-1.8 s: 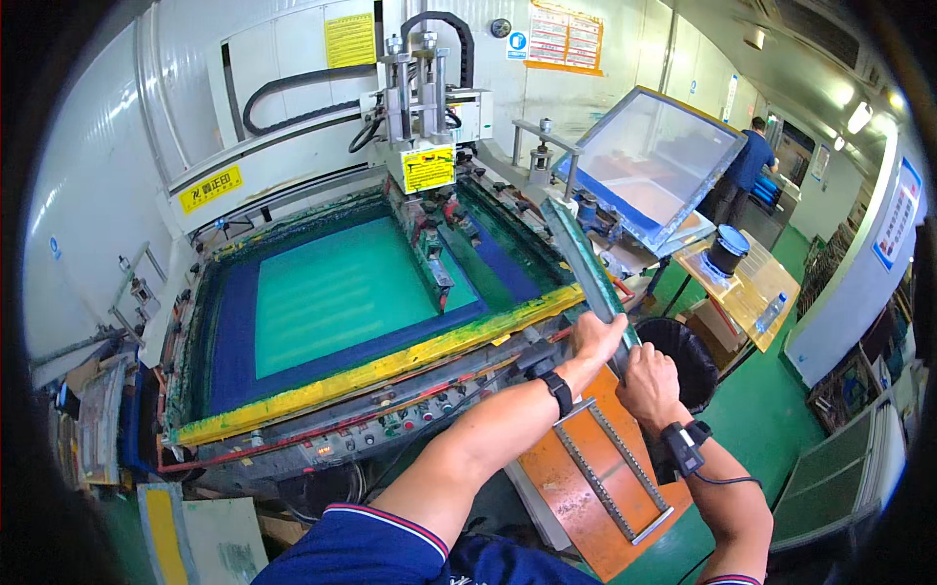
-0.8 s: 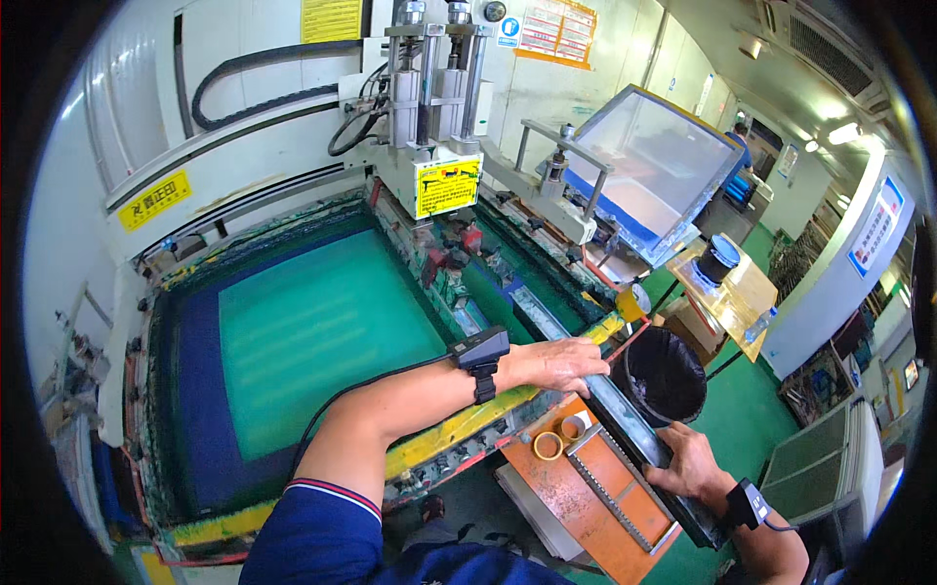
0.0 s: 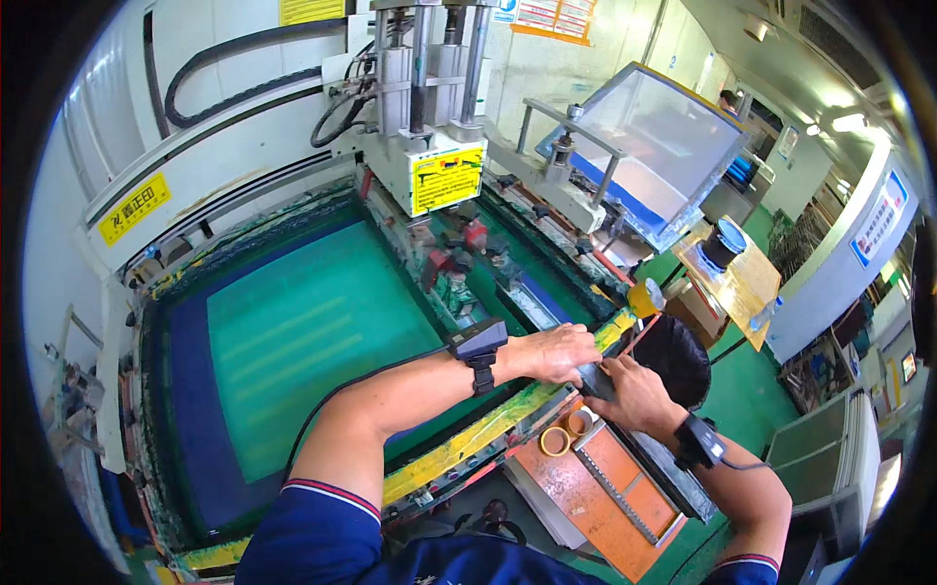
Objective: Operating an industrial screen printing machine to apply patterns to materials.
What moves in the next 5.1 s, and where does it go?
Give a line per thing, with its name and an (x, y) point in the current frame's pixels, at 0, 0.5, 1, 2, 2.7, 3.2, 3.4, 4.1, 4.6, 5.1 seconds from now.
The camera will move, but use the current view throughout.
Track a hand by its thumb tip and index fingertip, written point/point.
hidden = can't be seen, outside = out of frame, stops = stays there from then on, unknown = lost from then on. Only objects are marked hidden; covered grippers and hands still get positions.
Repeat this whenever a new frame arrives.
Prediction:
long ink-stained metal squeegee bar: (597, 385) (582, 368) (574, 357) (564, 341) (551, 330) (544, 323) (543, 313) (522, 302) (500, 301) (502, 304)
left hand: (573, 383)/(591, 361) (562, 365)/(583, 341) (481, 228)/(483, 224) (463, 242)/(470, 233) (457, 246)/(471, 238) (461, 240)/(468, 232) (467, 237)/(473, 230) (502, 299)/(522, 270) (513, 346)/(487, 328) (537, 333)/(474, 317)
right hand: (591, 402)/(608, 370) (579, 387)/(599, 373) (575, 379)/(596, 365) (560, 361)/(581, 346) (522, 321)/(545, 311) (539, 343)/(557, 321) (533, 329)/(552, 311) (538, 315)/(545, 302) (537, 270)/(534, 264) (485, 228)/(475, 225)

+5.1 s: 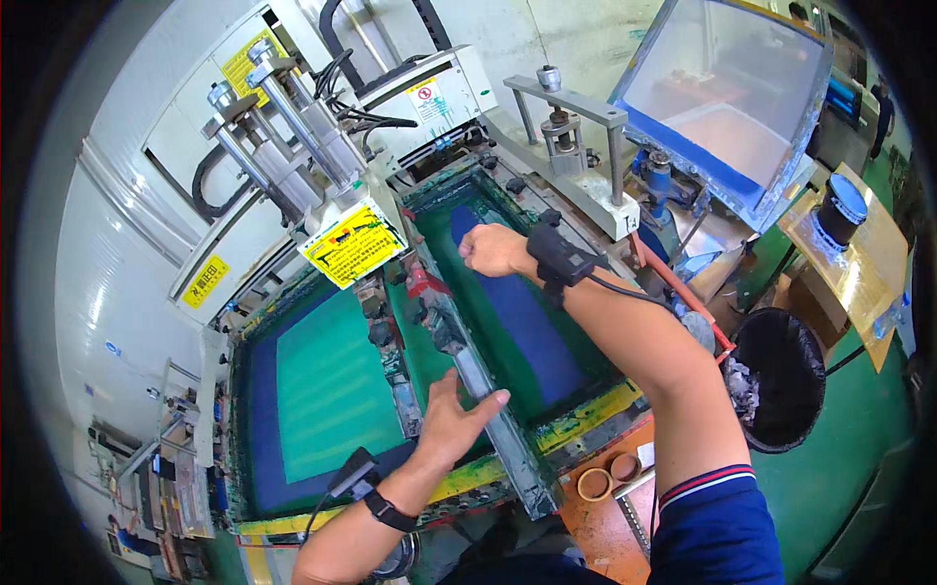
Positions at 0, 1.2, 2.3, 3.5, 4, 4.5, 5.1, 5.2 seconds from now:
long ink-stained metal squeegee bar: (467, 361) (455, 337) (450, 321) (441, 318) (441, 318) (445, 317) (432, 320) (447, 316)
left hand: (503, 398)/(449, 370) (495, 378)/(469, 362) (505, 371)/(470, 359) (547, 486)/(568, 423) (530, 508)/(554, 450) (538, 482)/(559, 423) (523, 499)/(549, 442) (516, 508)/(545, 453)
right hand: (469, 262)/(466, 256) (436, 228)/(424, 230) (415, 215)/(404, 207) (489, 359)/(506, 355) (497, 349)/(519, 343) (499, 355)/(521, 352) stops

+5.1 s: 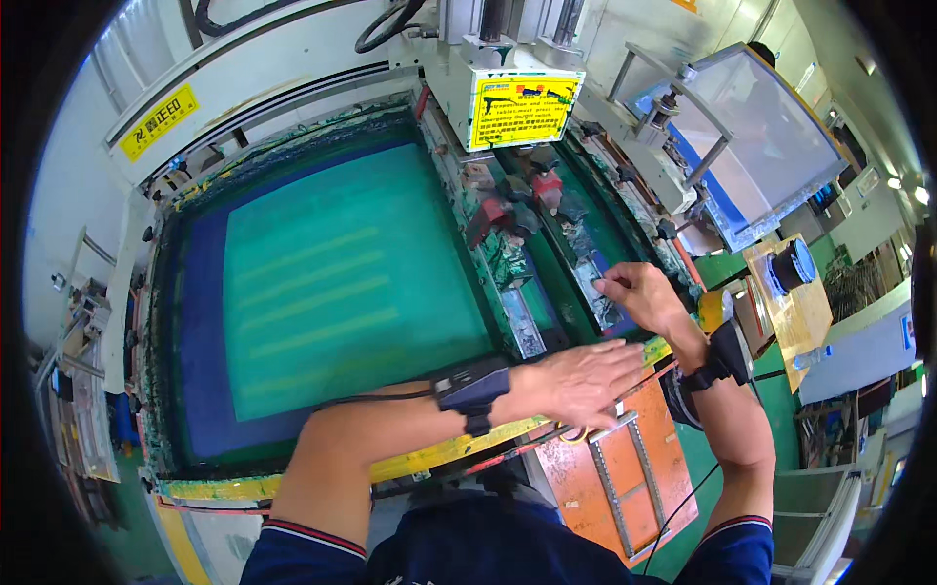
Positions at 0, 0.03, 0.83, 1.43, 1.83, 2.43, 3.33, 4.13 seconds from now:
left hand: (616, 429)/(643, 372) (612, 438)/(643, 381) (337, 497)/(354, 486) (348, 503)/(360, 485) (352, 505)/(359, 488) (343, 493)/(354, 477) (595, 435)/(635, 376) (590, 425)/(614, 387)
right hand: (606, 285)/(614, 284) (608, 285)/(615, 283) (551, 483)/(553, 477) (531, 490)/(532, 485) (529, 488)/(531, 485) (521, 491)/(524, 491) (601, 483)/(605, 485) (601, 478)/(604, 481)

